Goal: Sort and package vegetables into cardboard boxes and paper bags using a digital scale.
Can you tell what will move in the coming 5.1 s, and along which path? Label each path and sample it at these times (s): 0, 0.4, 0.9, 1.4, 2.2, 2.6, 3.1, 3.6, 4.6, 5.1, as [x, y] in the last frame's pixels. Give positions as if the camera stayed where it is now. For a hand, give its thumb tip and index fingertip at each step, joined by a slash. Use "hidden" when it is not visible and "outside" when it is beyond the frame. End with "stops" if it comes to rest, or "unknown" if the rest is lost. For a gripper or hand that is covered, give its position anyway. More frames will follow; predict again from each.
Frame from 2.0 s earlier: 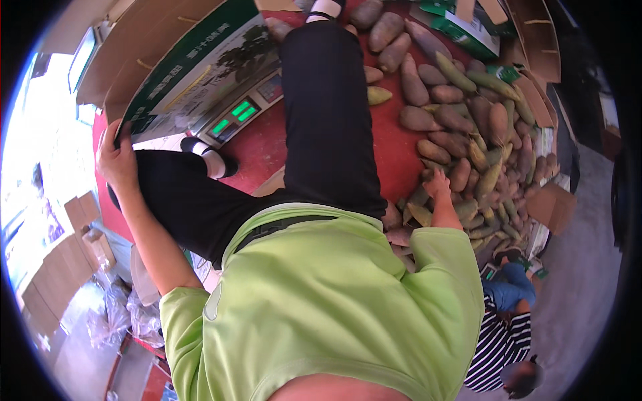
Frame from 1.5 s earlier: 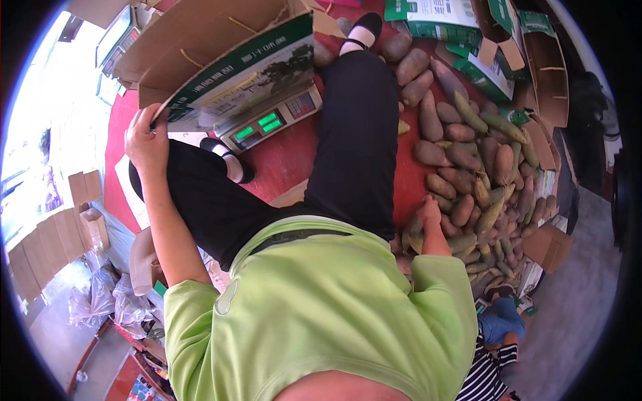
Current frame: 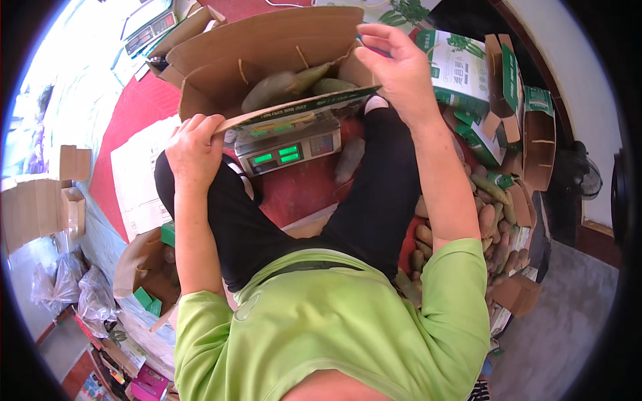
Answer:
thick dull green radish: hidden hidden [433, 282] [429, 281] [430, 255] [465, 183] [401, 46] [330, 89] stops
left hand: [219, 129]/[220, 121] [214, 120]/[214, 112] [203, 114]/[198, 107] [200, 115]/[197, 107] [211, 116]/[212, 108] [216, 119]/[216, 110] [225, 120]/[220, 115] [228, 120]/[219, 116] [284, 202]/[292, 198] [287, 201]/[294, 198]
right hand: [358, 51]/[362, 33] [422, 176]/[425, 171] [401, 265]/[404, 262] [430, 278]/[440, 287] [418, 264]/[434, 262] [456, 189]/[473, 178] [403, 44]/outside [309, 73]/[312, 43] [286, 242]/[284, 232] [287, 243]/[287, 233]

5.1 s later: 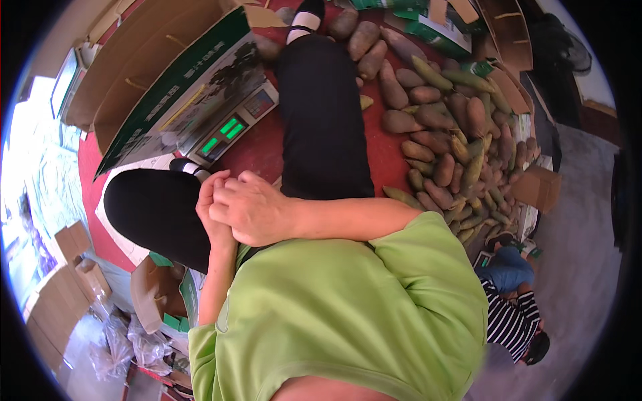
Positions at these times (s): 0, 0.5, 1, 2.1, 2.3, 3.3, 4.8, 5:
yellow-green radish with thin root: [471, 170] [471, 170] [471, 170] [480, 149] [479, 148] outside [169, 46] [142, 73]
left hand: [223, 181]/[230, 174] [232, 185]/[234, 177] [91, 177]/[89, 168] [90, 165]/[91, 156] [94, 164]/[94, 160] [109, 167]/[109, 170] [108, 161]/[100, 155] [107, 163]/[98, 159]
right hand: [234, 224]/[226, 216] [234, 197]/[231, 192] [424, 89]/[425, 87] [465, 152]/[465, 150] [466, 160]/[466, 155] unknown

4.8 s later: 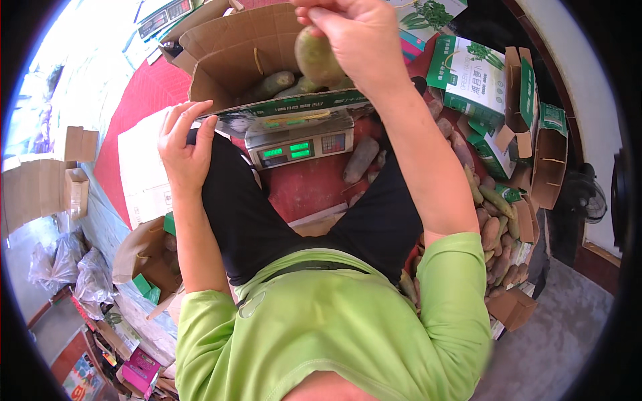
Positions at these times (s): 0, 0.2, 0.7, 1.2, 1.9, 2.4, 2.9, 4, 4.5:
green printed cardboard box with flaps: [281, 72] [281, 72] [281, 72] [281, 72] [289, 76] [290, 73] [282, 70] [150, 192] [145, 184]
yellow-green radish with thin root: [318, 55] [276, 57] [274, 94] stops
left hand: [214, 116]/[207, 104] [211, 116]/[204, 105] [209, 116]/[203, 106] [207, 114]/[201, 104] [168, 107]/[174, 100] [211, 94]/[201, 110] [209, 103]/[202, 111] [124, 241]/[126, 246] [103, 198]/[102, 192]
right hand: [315, 8]/[300, 3] outside [406, 55]/[404, 54] [402, 56]/[404, 64] [376, 68]/[393, 84] [377, 71]/[386, 78] [384, 73]/[392, 78] [197, 145]/[201, 145] [345, 91]/[347, 91]

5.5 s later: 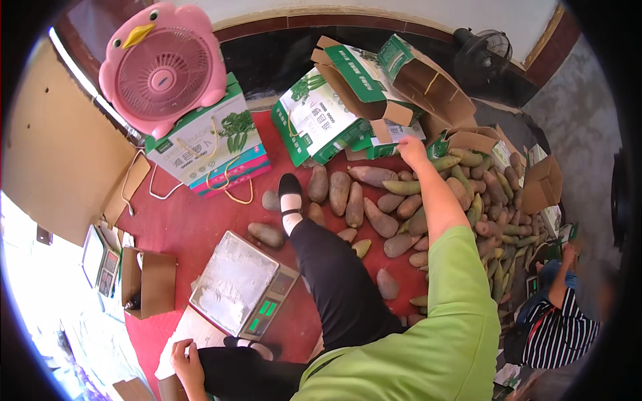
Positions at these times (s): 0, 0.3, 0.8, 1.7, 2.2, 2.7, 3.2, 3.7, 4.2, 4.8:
printed carton with brown rim and yellow handles: [429, 85] [429, 85] [428, 84] [418, 106] [404, 110] [186, 212] [207, 287] [213, 287] stops
white and green cardboard box: [331, 108] [333, 105] [312, 149] stops
left hand: [192, 347]/[190, 343] [188, 339]/[188, 339] [190, 335]/[188, 333] [189, 342]/[187, 339] [190, 350]/[187, 347] [187, 358]/[184, 354] [186, 364]/[184, 362] [185, 363]/[180, 358] [207, 346]/[193, 332] [217, 344]/[212, 336]
right hand: [398, 147]/[398, 145] [392, 104]/[397, 96] [380, 86]/[393, 76] [439, 123]/[430, 118] [412, 147]/[413, 137] [270, 245]/[264, 236] [251, 285]/[242, 282] [296, 223]/[288, 215] [404, 267]/[403, 262] [384, 290]/[393, 269]

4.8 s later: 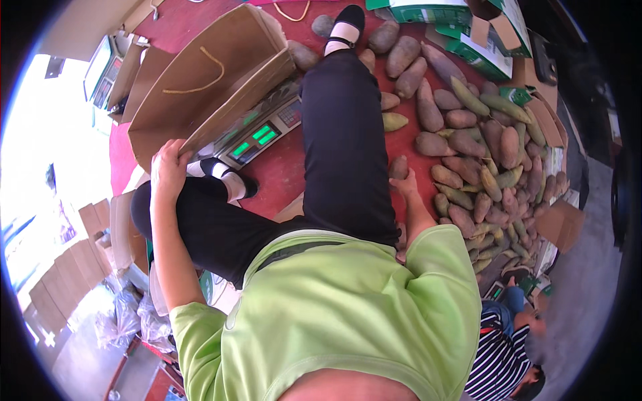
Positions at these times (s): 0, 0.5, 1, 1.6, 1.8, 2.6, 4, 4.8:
reddish-brown radish: [399, 167] [403, 162] [422, 66] [208, 63] [221, 78] [247, 73] stops
light green radish: [393, 121] [393, 121] [393, 121] [393, 121] [393, 121] [393, 121] hidden [418, 62]
right hand: [390, 182]/[410, 168] [389, 178]/[406, 168] [418, 88]/[433, 59] [238, 69]/[209, 39] [250, 83]/[223, 59] [402, 67]/[401, 57] [386, 154]/[394, 133] [432, 94]/[443, 76]

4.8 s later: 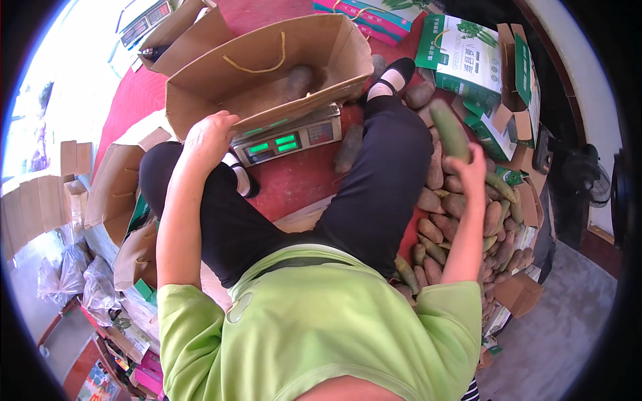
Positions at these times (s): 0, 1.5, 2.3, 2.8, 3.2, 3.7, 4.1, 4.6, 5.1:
light green radish: [449, 130] hidden hidden [272, 103] [272, 103] [272, 103] [272, 103] hidden hidden
dark green radish: hidden hidden [369, 198] [397, 178] [426, 157] [326, 44] [261, 93] [261, 93] hidden
left hand: [230, 132]/[234, 124] [227, 130]/[228, 121] [223, 130]/[225, 121] [229, 131]/[232, 125] [233, 132]/[234, 126] [233, 133]/[235, 125] [234, 133]/[238, 124] [227, 126]/[229, 112] [218, 124]/[221, 111]
right hand: [451, 159]/[464, 147] [417, 175]/[422, 169] [364, 213]/[379, 201] [374, 212]/[380, 205] [419, 178]/[431, 166] [365, 66]/[362, 26] [305, 57]/[303, 30] [427, 188]/[433, 180] [382, 267]/[386, 263]

